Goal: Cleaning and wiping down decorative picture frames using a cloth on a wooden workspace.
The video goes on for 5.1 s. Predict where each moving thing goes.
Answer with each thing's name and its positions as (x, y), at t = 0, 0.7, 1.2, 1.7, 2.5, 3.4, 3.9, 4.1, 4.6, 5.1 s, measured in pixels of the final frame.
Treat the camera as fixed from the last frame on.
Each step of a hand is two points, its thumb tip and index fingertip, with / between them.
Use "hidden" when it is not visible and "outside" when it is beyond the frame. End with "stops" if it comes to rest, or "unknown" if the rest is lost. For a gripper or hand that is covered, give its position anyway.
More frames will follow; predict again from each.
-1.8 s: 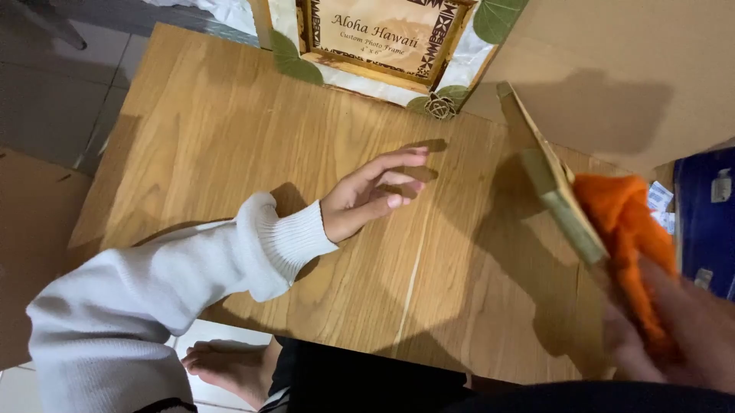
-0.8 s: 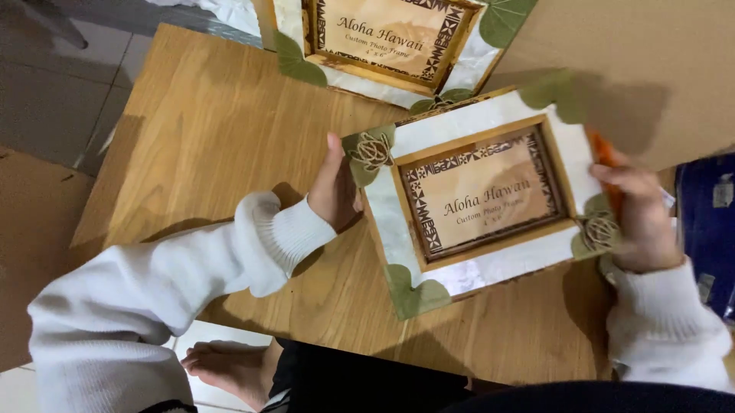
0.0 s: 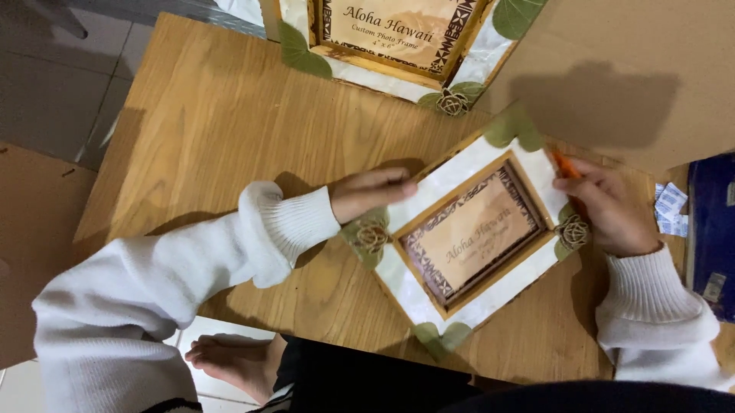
white picture frame with green leaf corners: (473, 233) (461, 238) (463, 233) (468, 230) (470, 231) (472, 255) stops
orange cloth: (564, 164) (516, 161) (432, 237) (483, 186) (431, 261) (391, 286) (374, 273) (394, 243) (414, 235) (370, 250)
left hand: (409, 186)/(418, 194) (418, 203)/(430, 185) (407, 170)/(406, 163) (408, 169)/(421, 165) (425, 184)/(437, 172) (403, 226)/(435, 188) (400, 209)/(435, 186) (396, 198)/(427, 184) (395, 184)/(437, 190) (386, 164)/(437, 187)
right hand: (557, 182)/(546, 157) (528, 201)/(525, 173) (444, 310)/(426, 251) (465, 266)/(464, 201) (434, 308)/(424, 286) (417, 373)/(391, 310) (396, 350)/(371, 296) (401, 321)/(386, 264) (401, 305)/(397, 242) (388, 320)/(372, 278)

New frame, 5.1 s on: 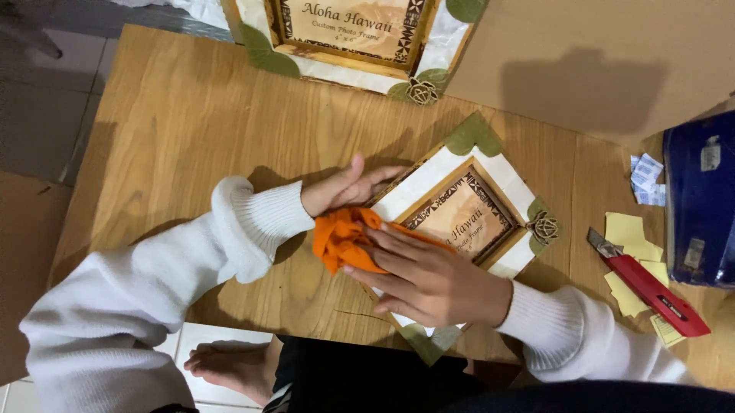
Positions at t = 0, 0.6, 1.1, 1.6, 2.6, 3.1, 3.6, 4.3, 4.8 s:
orange cloth: (349, 240) (345, 235) (425, 173) (497, 141) (452, 147) (498, 145) (521, 171) (545, 172) (517, 215)
left hand: (358, 153)/(415, 174) (359, 152)/(413, 168) (359, 153)/(378, 181) (392, 211)/(409, 170) (391, 197)/(408, 164) (389, 212)/(407, 166) stops
right hand: (372, 307)/(351, 266) (367, 296)/(342, 258) (418, 228)/(417, 186) (477, 179)/(490, 151) (441, 211)/(433, 162) (477, 195)/(486, 152) (499, 221)/(509, 175) (535, 167)/(552, 155) (507, 222)/(506, 214)

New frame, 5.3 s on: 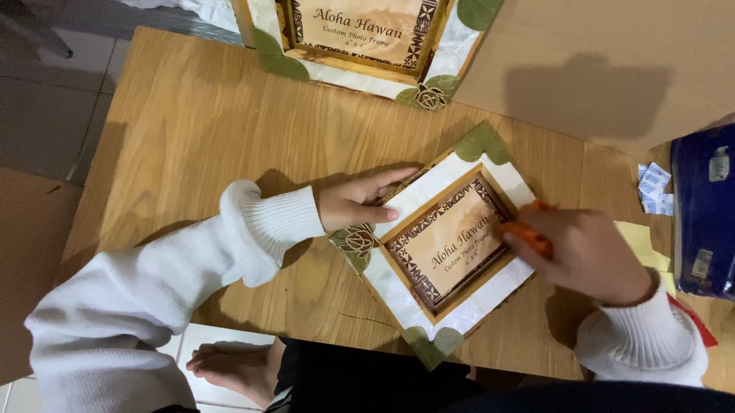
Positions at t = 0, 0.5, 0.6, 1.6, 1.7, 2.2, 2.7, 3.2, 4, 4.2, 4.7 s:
white picture frame with green leaf corners: (452, 243) (453, 242) (455, 242) (452, 237) (453, 224) (453, 216) stops
orange cloth: (526, 233) (496, 273) (526, 243) (525, 246) (547, 214) (556, 182) (540, 208) (542, 238) (531, 201) (533, 208) (572, 190)
left hand: (395, 215)/(414, 170) (397, 215)/(416, 170) (397, 216)/(416, 169) (396, 205)/(415, 163) (395, 199)/(411, 156) (393, 194)/(405, 147) stops
right hand: (510, 234)/(524, 238) (485, 299)/(494, 293) (512, 260)/(513, 253) (510, 267)/(515, 260) (537, 234)/(539, 223) (546, 210)/(545, 190) (525, 220)/(532, 214) (531, 245)/(530, 251) (523, 224)/(510, 194) (535, 233)/(538, 196) (584, 208)/(565, 172)

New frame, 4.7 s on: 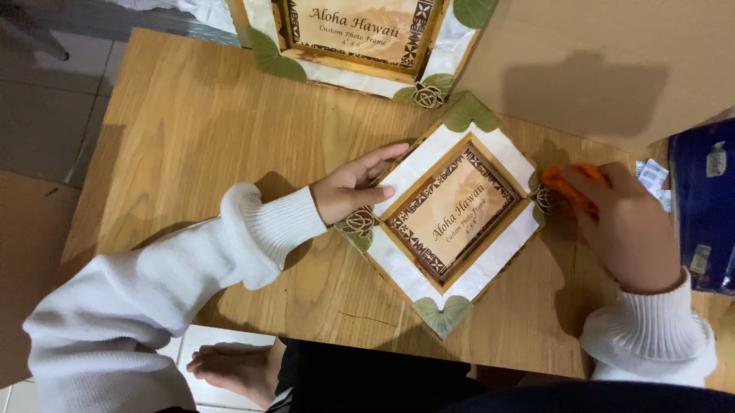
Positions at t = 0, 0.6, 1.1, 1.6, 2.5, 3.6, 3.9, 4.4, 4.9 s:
orange cloth: (570, 186) (483, 260) (479, 240) (475, 287) (431, 299) (481, 339) (439, 263) (461, 275) (526, 201)
right hand: (582, 203)/(563, 168) (493, 272)/(461, 255) (473, 256)/(463, 229) (468, 306)/(457, 283) (456, 304)/(422, 300) (505, 331)/(477, 356) (455, 298)/(433, 272) (469, 293)/(453, 277) (536, 218)/(516, 197)

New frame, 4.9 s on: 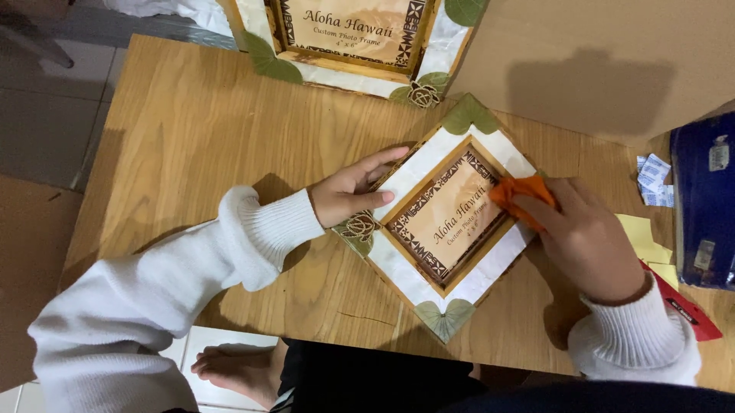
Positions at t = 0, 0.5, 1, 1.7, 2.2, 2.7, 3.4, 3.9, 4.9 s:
orange cloth: (521, 200) (513, 242) (518, 201) (443, 347) (400, 273) (403, 323) (396, 244) (402, 332) (514, 157)
right hand: (532, 216)/(512, 196) (502, 258)/(499, 231) (507, 226)/(516, 192) (449, 362)/(440, 355) (421, 311)/(398, 281) (421, 347)/(401, 337) (406, 295)/(393, 251) (425, 335)/(396, 338) (509, 186)/(511, 156)

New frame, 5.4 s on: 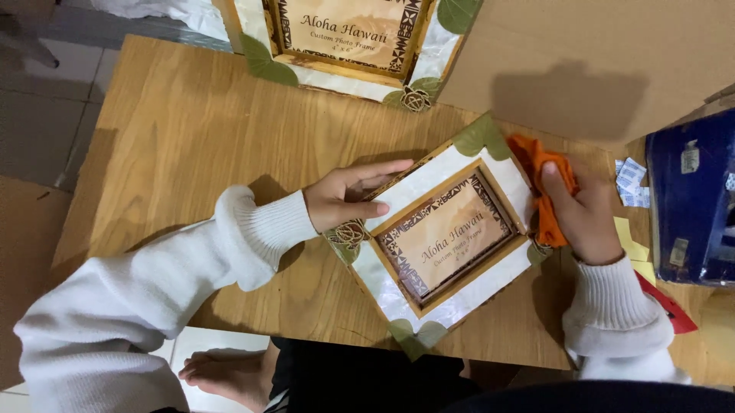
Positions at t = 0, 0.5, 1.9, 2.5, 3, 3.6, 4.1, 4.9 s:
white picture frame with green leaf corners: (447, 236) (456, 189) (439, 213) (434, 209) (443, 217) (454, 221) (450, 220) (448, 226)
orange cloth: (547, 186) (571, 190) (544, 182) (527, 173) (559, 171) (440, 170) (481, 174) (423, 155)
left hand: (388, 209)/(409, 162) (302, 134)/(381, 139) (378, 205)/(393, 186) (379, 195)/(387, 178) (382, 208)/(389, 203) (386, 222)/(403, 200) (383, 217)/(400, 195) (385, 223)/(398, 211)
right hand: (543, 167)/(541, 180) (550, 170)/(548, 162) (522, 204)/(524, 185) (524, 200)/(520, 179) (540, 209)/(548, 179) (428, 205)/(427, 189) (476, 196)/(471, 184) (449, 191)/(416, 160)

